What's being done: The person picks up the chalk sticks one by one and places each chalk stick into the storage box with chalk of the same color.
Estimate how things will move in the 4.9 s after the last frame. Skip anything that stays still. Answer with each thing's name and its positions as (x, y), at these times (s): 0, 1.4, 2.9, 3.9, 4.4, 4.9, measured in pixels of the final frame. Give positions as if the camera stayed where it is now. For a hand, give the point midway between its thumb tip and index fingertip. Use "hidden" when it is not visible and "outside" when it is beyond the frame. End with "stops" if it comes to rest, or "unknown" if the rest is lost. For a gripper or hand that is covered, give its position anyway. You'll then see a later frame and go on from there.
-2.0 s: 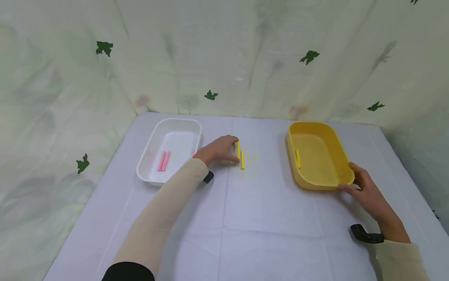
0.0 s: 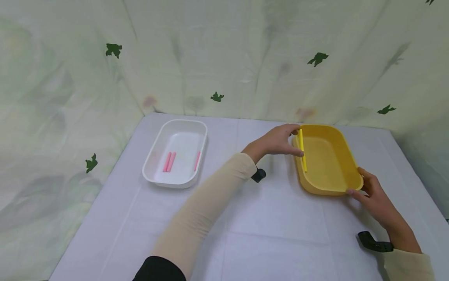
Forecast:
yellow chalk stick: (301, 140) (314, 151) (337, 169) stops
yellow chalk stick: hidden (248, 161) (248, 161) (247, 162) (246, 159) (245, 144)
left hand: (296, 141) (308, 152) (237, 152) (241, 162) (240, 159) (238, 144)

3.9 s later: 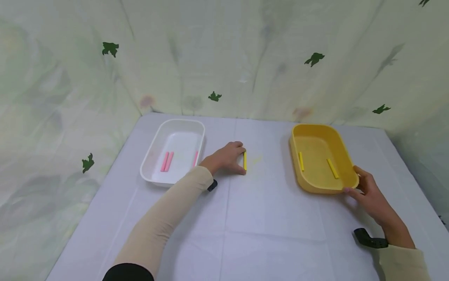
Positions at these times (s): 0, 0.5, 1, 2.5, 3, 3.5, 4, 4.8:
yellow chalk stick: (245, 161) (244, 159) (243, 143) (272, 135) (304, 150) (312, 155) (312, 154) (328, 167)
left hand: (238, 162) (238, 158) (236, 144) (266, 136) (298, 150) (306, 155) (306, 154) (289, 145)

